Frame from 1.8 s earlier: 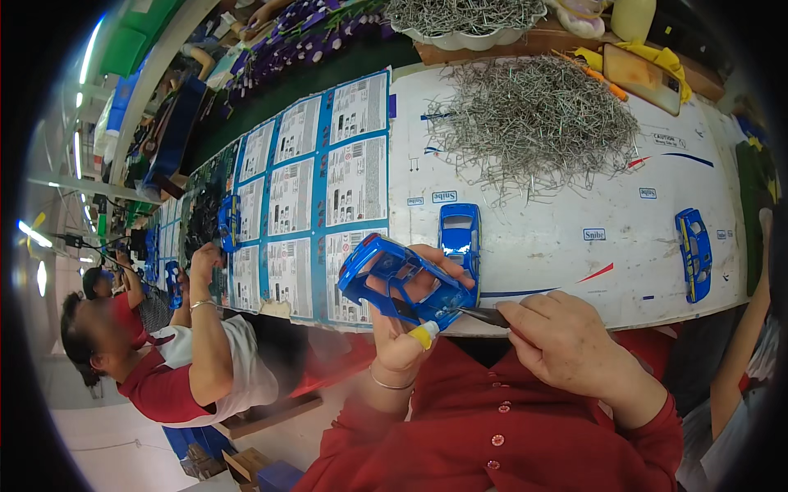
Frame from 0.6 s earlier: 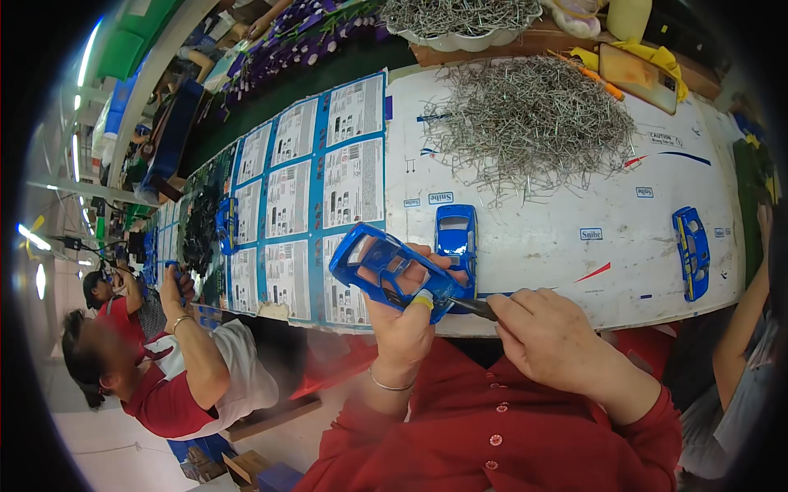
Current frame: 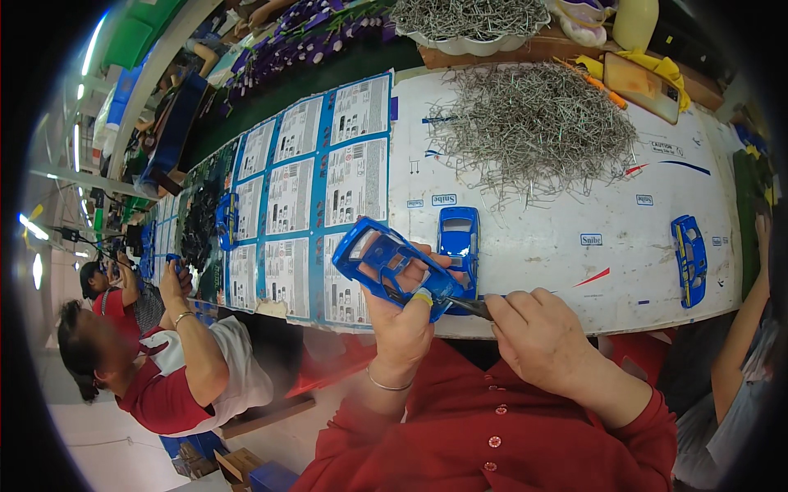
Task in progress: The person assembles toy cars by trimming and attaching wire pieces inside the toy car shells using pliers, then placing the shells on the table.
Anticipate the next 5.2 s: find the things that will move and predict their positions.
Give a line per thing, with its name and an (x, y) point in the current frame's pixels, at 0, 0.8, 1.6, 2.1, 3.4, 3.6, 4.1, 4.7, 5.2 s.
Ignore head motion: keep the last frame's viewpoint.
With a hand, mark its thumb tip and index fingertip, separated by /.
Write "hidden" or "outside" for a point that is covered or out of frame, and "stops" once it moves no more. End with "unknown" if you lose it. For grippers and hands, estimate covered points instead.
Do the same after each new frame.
blue toy car shell: (398, 269) (399, 263) (384, 277) (386, 290) (391, 292) (392, 292) (394, 292) (392, 276) (384, 274)
left hand: (426, 291)/(403, 245) (429, 290)/(416, 242) (429, 310)/(406, 247) (442, 310)/(400, 260) (428, 329)/(412, 261) (430, 330)/(414, 262) (429, 316)/(401, 256) (429, 299)/(403, 251) (423, 290)/(395, 249)
right hand: (504, 329)/(495, 302) (503, 325)/(495, 301) (511, 327)/(500, 298) (508, 334)/(502, 303) (507, 345)/(497, 315) (508, 345)/(498, 314) (509, 343)/(500, 315) (512, 333)/(494, 301) (502, 326)/(488, 295)

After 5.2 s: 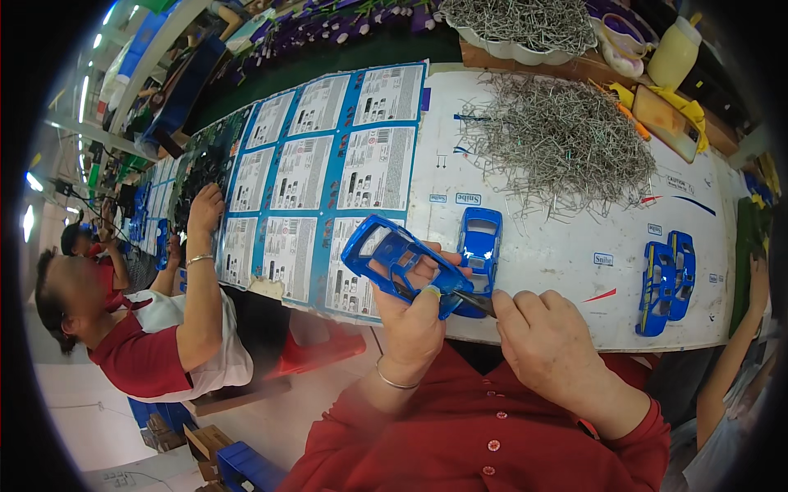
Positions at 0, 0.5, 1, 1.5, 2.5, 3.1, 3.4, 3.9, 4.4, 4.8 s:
blue toy car shell: (406, 267) (414, 268) (417, 274) (418, 276) (417, 260) (287, 221) stops
blue toy car shell: (478, 256) (478, 256) (478, 256) (478, 256) (478, 256) (478, 256) (480, 250) (459, 255) (478, 267) (449, 282)
red-handled pliers: (485, 304) (479, 292) (486, 298) (485, 304) (486, 300) (560, 258) (539, 242) (538, 286) (531, 285) (523, 303)
small bent metal wire: hidden hidden hidden hidden hidden hidden hidden hidden (505, 273) (490, 269)
left hand: (437, 288)/(415, 241) (438, 291)/(419, 245) (443, 293)/(427, 247) (440, 297)/(427, 251) (442, 294)/(415, 233) (370, 237)/(345, 198) (488, 288)/(480, 223) (453, 267)/(461, 221) (476, 281)/(475, 229) (439, 315)/(440, 230)
right hand: (512, 332)/(503, 300) (506, 320)/(501, 294) (497, 332)/(507, 307) (499, 338)/(500, 304) (513, 322)/(512, 303) (566, 291)/(567, 261) (551, 270)/(555, 249) (564, 307)/(559, 282) (556, 311)/(549, 281) (529, 328)/(527, 306)

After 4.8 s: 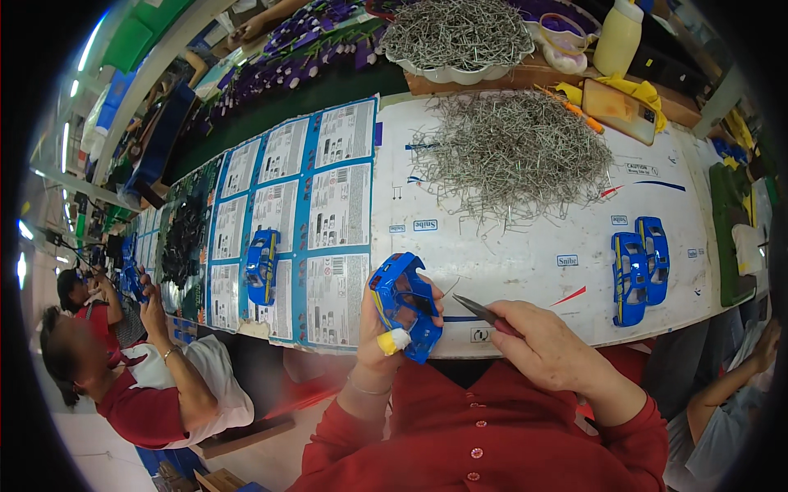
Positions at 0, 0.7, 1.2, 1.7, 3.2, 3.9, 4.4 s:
blue toy car shell: (406, 307) (413, 312) (399, 289) (396, 284) (395, 291) (407, 284) (408, 284)
red-handled pliers: (489, 316) (490, 314) (486, 332) (474, 326) (468, 327) (456, 311) (450, 309)
small bent metal wire: (452, 289) (457, 293) (449, 318) (440, 312) (436, 315) hidden hidden
left hand: (406, 338)/(401, 259) (415, 343)/(411, 271) (380, 302)/(383, 248) (367, 297)/(377, 248) (391, 320)/(374, 255) (423, 313)/(393, 256) (422, 310)/(395, 255)
right hand: (498, 339)/(494, 318) (498, 334)/(497, 321) (497, 354)/(494, 336) (488, 348)/(485, 328) (482, 349)/(480, 328) (487, 334)/(481, 317) (485, 328)/(479, 310)

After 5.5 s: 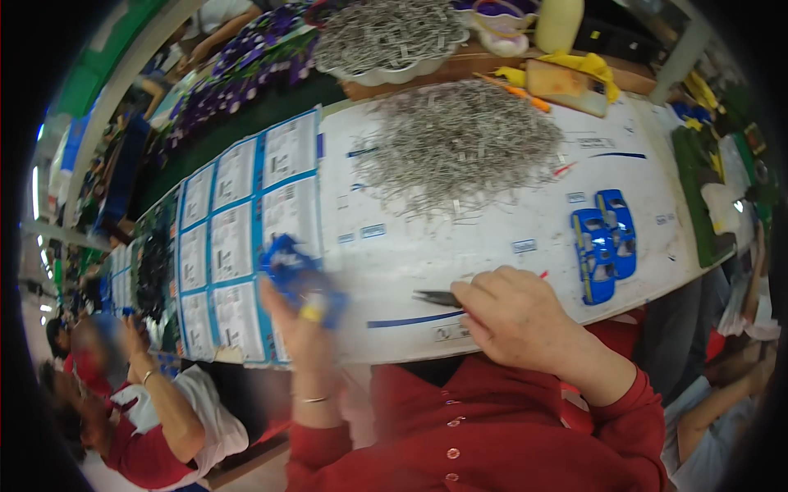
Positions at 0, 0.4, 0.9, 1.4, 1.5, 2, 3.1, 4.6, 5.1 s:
blue toy car shell: (299, 280) (223, 290) (214, 306) stops
blue toy car shell: (593, 255) (593, 255) (410, 301) (349, 299) (343, 297) (324, 309) (313, 319) (380, 337) (341, 311)
blue toy car shell: (617, 234) (616, 233) (453, 293) (393, 289) stops
red-handled pliers: (446, 299) (632, 216) (467, 275) (462, 247) (472, 239) (449, 236) (477, 255) (453, 326) (432, 345)
small bent metal wire: hidden hidden hidden hidden hidden hidden (443, 232) (414, 315) (392, 335)
left hand: (314, 295)/(270, 264) (254, 301)/(237, 274) (424, 333)/(416, 290) (351, 311)/(335, 272) (334, 307)/(323, 270) (326, 323)/(310, 275) (301, 333)/(318, 289) (387, 377)/(376, 308) (319, 328)/(323, 276)
right hand: (477, 315)/(469, 293) (629, 229)/(633, 215) (469, 304)/(472, 277) (475, 276)/(471, 252) (485, 263)/(481, 238) (456, 254)/(468, 240) (484, 272)/(487, 268) (464, 345)/(466, 329) (444, 363)/(445, 346)

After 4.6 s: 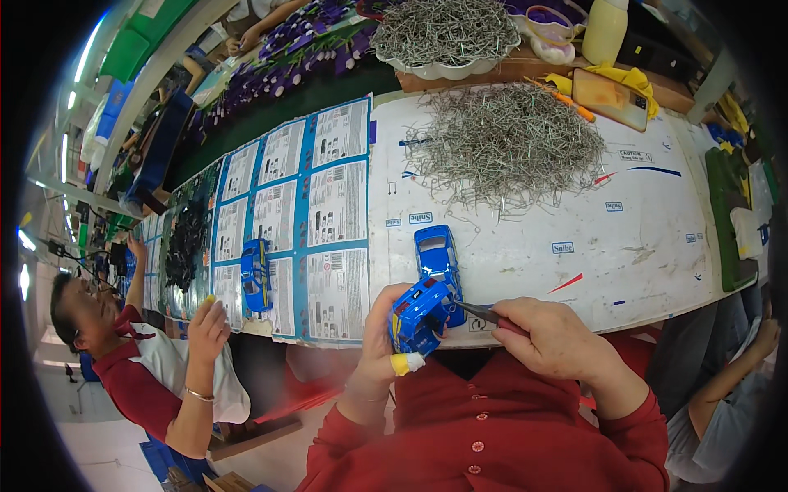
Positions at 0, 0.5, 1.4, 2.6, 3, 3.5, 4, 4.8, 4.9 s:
blue toy car shell: (420, 319) (384, 289) (376, 296) (373, 295) (369, 296) (365, 300) (363, 306) stops
red-handled pliers: (491, 316) (468, 332) (460, 331) (450, 328) (440, 327) stops
small bent metal wire: (454, 301) (431, 318) (423, 321) hidden hidden hidden hidden hidden hidden
left hand: (423, 358)/(419, 291) (363, 303)/(371, 254) (356, 322)/(375, 263) (401, 317)/(378, 269) (396, 317)/(373, 272) (395, 320)/(361, 275) (395, 324)/(359, 279) (402, 330)/(382, 285) (401, 328)/(378, 282)
right hand: (500, 335)/(502, 320) (478, 351)/(480, 335) (471, 352)/(476, 334) (463, 349)/(470, 335) (460, 347)/(462, 330) (455, 342)/(458, 327) (452, 350)/(463, 334) (467, 346)/(464, 331) (468, 346)/(465, 332)

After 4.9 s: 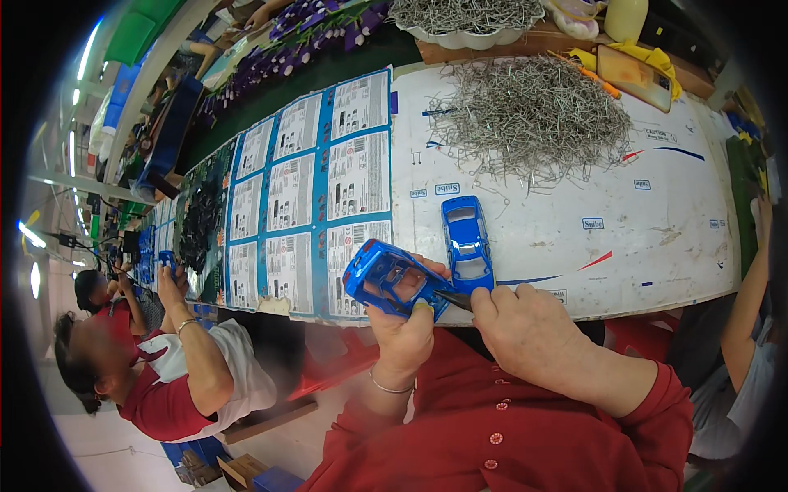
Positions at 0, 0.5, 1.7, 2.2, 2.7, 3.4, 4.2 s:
blue toy car shell: (396, 282) (415, 275) (393, 268) (385, 260) (287, 246) (288, 254) (288, 254)
blue toy car shell: (467, 246) (467, 246) (467, 246) (467, 246) (467, 246) (450, 242) (430, 286)
red-handled pliers: (464, 301) (465, 304) (480, 305) (499, 310) (543, 252) (532, 217) (518, 288)
left hand: (428, 304)/(405, 255) (436, 307)/(400, 244) (419, 298)/(406, 250) (402, 273)/(393, 236) (311, 258)/(284, 233) (457, 269)/(437, 200) (419, 321)/(437, 230)
right hand: (497, 325)/(495, 309) (504, 323)/(502, 303) (507, 333)/(507, 307) (515, 336)/(517, 309) (552, 278)/(561, 261) (549, 240)/(552, 224) (523, 311)/(532, 300)

